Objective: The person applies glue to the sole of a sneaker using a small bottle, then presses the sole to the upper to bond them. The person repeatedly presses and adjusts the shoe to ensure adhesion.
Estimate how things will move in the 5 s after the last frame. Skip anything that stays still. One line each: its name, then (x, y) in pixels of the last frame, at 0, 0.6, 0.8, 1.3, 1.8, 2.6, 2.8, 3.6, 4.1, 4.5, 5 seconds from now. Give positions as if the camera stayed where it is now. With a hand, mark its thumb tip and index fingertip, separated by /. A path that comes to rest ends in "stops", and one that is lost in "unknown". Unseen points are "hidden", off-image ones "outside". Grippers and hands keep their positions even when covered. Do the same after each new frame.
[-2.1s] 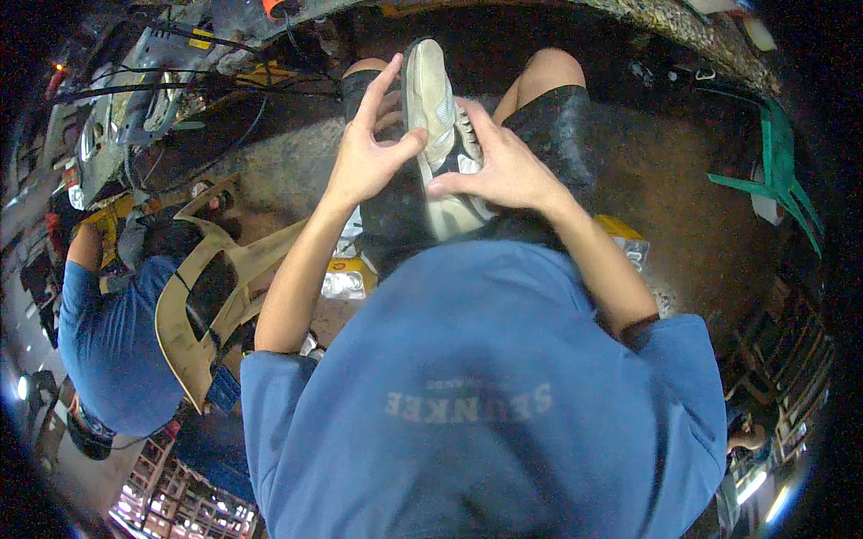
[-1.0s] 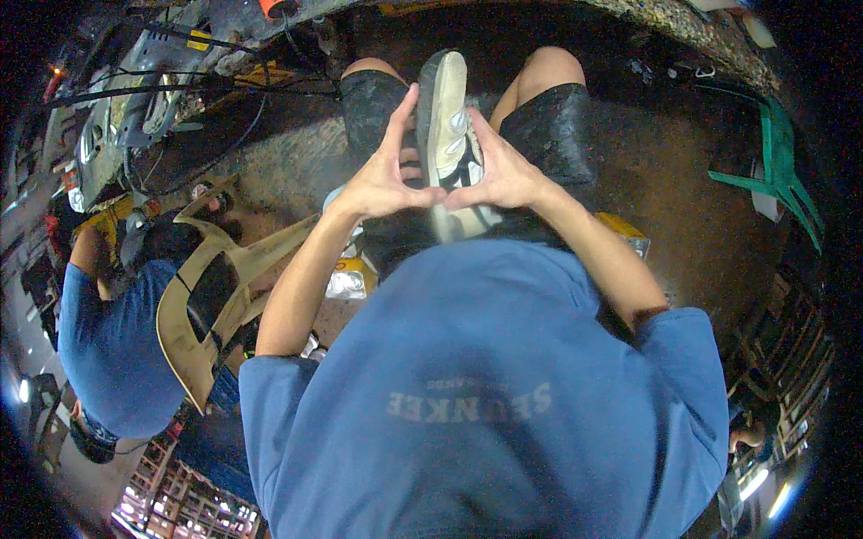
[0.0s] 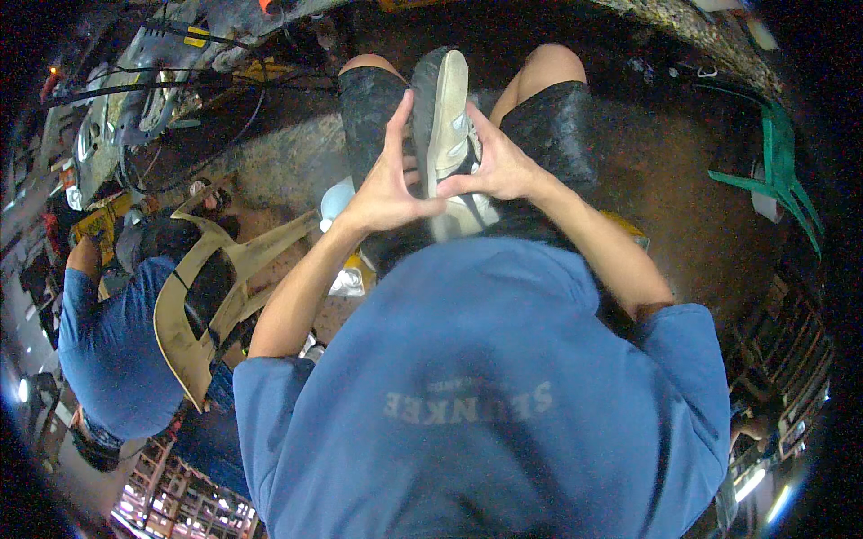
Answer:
cream and black sneaker upper: (453, 148) (443, 153) (438, 154) (456, 140) (453, 139) (445, 142) (440, 143) (445, 148) (446, 144) (496, 112) (407, 105)
white sneaker sole with dark tread: (425, 146) (413, 150) (409, 150) (427, 139) (420, 139) (405, 146) (408, 144) (407, 151) (399, 149) (448, 112) (367, 130)
left hand: (444, 202)/(405, 93) (443, 201)/(390, 104) (438, 202)/(388, 103) (439, 182)/(404, 93) (429, 163)/(396, 85) (410, 166)/(393, 106) (419, 170)/(397, 98) (415, 165)/(396, 100) (400, 163)/(391, 111) (400, 194)/(370, 59) (391, 152)/(371, 80)
right hand: (439, 196)/(444, 100) (436, 197)/(431, 101) (432, 198)/(428, 104) (428, 156)/(440, 90) (426, 151)/(426, 102) (424, 152)/(423, 102) (409, 163)/(428, 103) (416, 159)/(421, 128) (422, 150)/(422, 127) (447, 165)/(441, 85) (476, 160)/(421, 115)

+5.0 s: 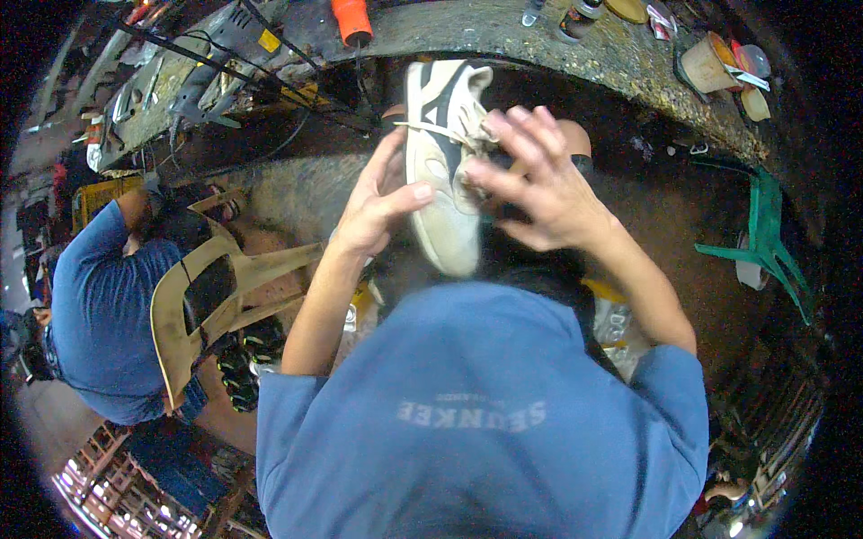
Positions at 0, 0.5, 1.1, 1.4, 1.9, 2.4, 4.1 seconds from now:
cream and black sneaker upper: (449, 155) (459, 167) (458, 179) (455, 187) (453, 194) (456, 193) (469, 191)
white sneaker sole with dark tread: (411, 168) (429, 174) (429, 179) (428, 189) (425, 193) (426, 195) (439, 195)
left hand: (433, 190)/(420, 127) (463, 238)/(412, 146) (461, 244)/(412, 153) (446, 254)/(416, 161) (433, 254)/(414, 164) (441, 232)/(411, 165) (434, 234)/(424, 170)
right hand: (496, 210)/(466, 164) (468, 199)/(480, 149) (448, 215)/(473, 148) (442, 238)/(466, 158) (444, 238)/(460, 162) (445, 244)/(464, 171) (454, 220)/(454, 178)

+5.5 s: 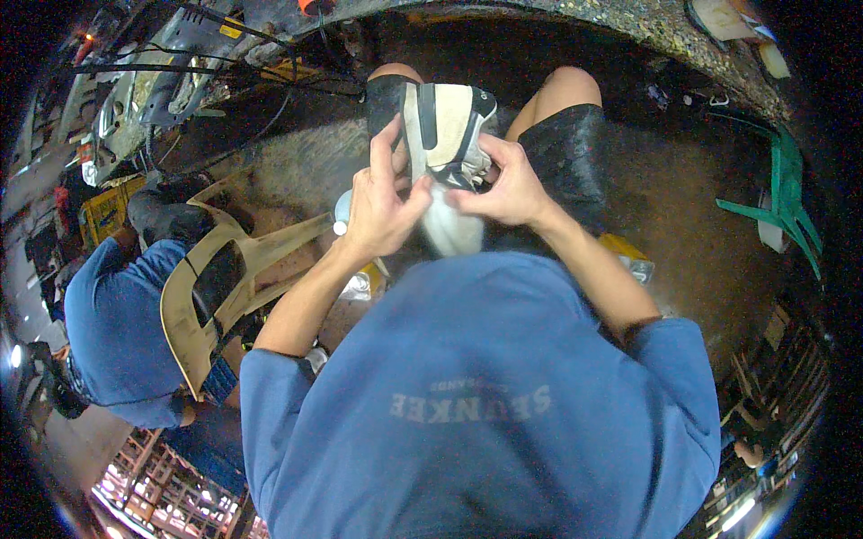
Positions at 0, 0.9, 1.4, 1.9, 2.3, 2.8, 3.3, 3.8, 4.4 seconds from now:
cream and black sneaker upper: (456, 159) (465, 151) (469, 159) (468, 159) (464, 153) (461, 148) (483, 123) (470, 148) (467, 167)
white sneaker sole with dark tread: (417, 162) (427, 162) (427, 167) (422, 166) (412, 164) (400, 162) (442, 119) (432, 150) (430, 166)
left hand: (424, 178)/(393, 119) (454, 188)/(409, 83) (437, 177)/(416, 86) (430, 180)/(413, 88) (428, 178)/(403, 82) (332, 114)/(428, 110) (465, 192)/(430, 115) (451, 189)/(420, 142) (445, 202)/(424, 161)
right hand: (451, 195)/(444, 153) (435, 169)/(482, 86) (442, 176)/(473, 93) (443, 176)/(470, 93) (434, 169)/(462, 84) (470, 185)/(449, 198) (516, 159)/(517, 150) (479, 190)/(471, 190) (476, 198)/(468, 200)

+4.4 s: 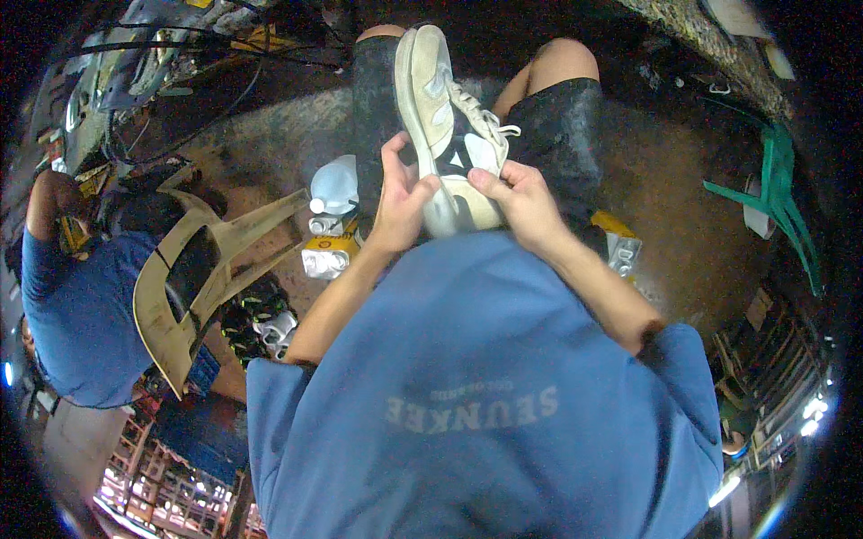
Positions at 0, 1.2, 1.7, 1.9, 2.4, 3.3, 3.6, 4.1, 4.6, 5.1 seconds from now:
cream and black sneaker upper: (458, 139) (479, 128) (479, 136) (478, 137) (483, 136) (484, 136) (498, 132) (509, 133) (509, 121) (441, 74)
white sneaker sole with dark tread: (418, 137) (449, 126) (443, 133) (436, 137) (429, 130) (415, 134) (423, 132) (423, 128) (423, 112) (367, 36)
left hand: (434, 177)/(410, 132) (469, 167)/(429, 114) (451, 157)/(427, 115) (442, 156)/(421, 113) (440, 153)/(432, 128) (427, 160)/(425, 129) (429, 150)/(432, 126) (415, 125)/(437, 116) (398, 109)/(437, 96) (378, 76)/(474, 41)
right hand: (470, 172)/(460, 174) (441, 132)/(461, 103) (451, 139)/(461, 121) (454, 140)/(460, 122) (458, 141)/(466, 126) (476, 130)/(467, 126) (489, 119)/(480, 113) (505, 106)/(494, 104) (479, 93)/(486, 90) (559, 10)/outside

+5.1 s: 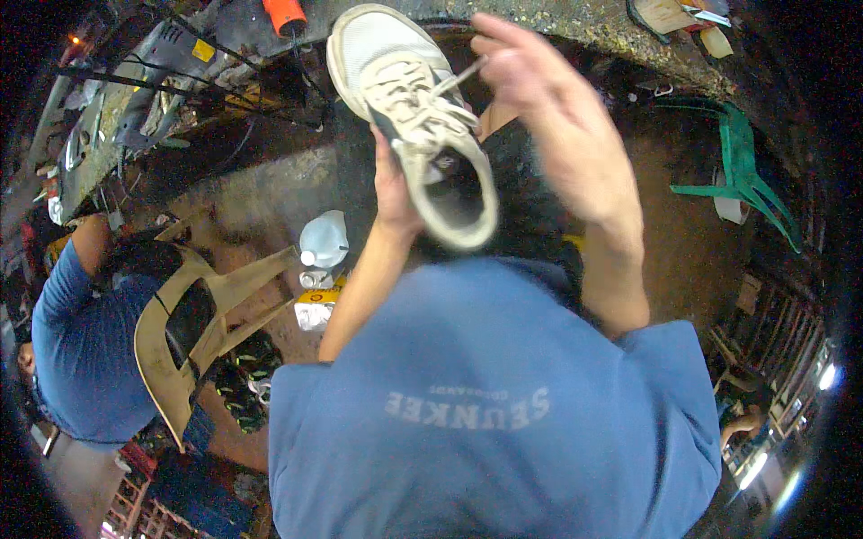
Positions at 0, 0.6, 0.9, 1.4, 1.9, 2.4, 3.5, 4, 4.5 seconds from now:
cream and black sneaker upper: (415, 121) (350, 116) (336, 119) (366, 32) outside hidden hidden hidden hidden
white sneaker sole with dark tread: (353, 92) (427, 172) (418, 172) (321, 81) (300, 37) (354, 47) (394, 59) (335, 100) (286, 99)
left hand: (364, 126)/(440, 90) (316, 106)/(394, 56) (316, 101)/(392, 52) (257, 53)/outside (215, 55)/outside (260, 67)/outside (325, 59)/(425, 22) (256, 116)/(356, 51) (193, 134)/(279, 30)
right hand: (495, 55)/(479, 29) (536, 109)/(519, 77) (525, 126)/(508, 90) (455, 183)/(479, 26) (610, 36)/outside unknown

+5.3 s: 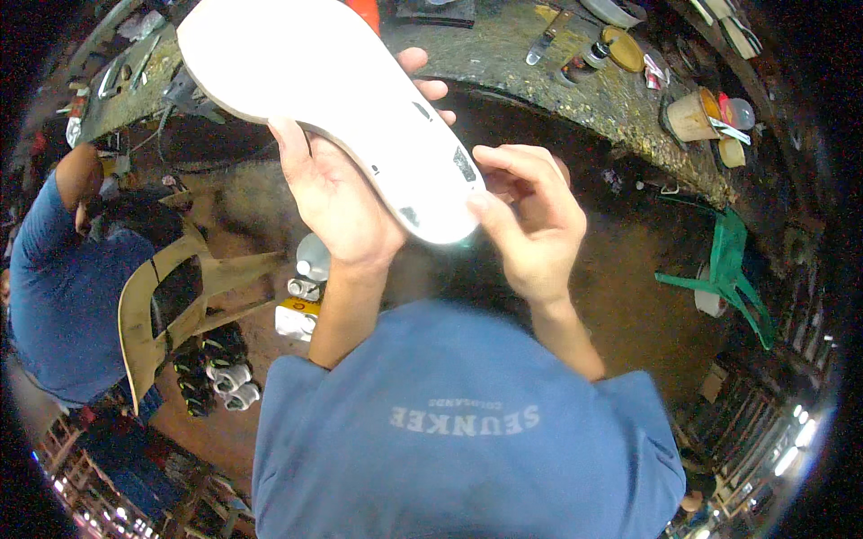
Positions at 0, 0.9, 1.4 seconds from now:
white sneaker sole with dark tread: (344, 101) (318, 142) (311, 175)
small dark glue bottle: (584, 63) (588, 60) outside
left hand: (254, 127)/(364, 39) (266, 162)/(341, 107) (249, 203)/(329, 128)
right hand: (475, 202)/(481, 157) (565, 60)/(602, 57) outside

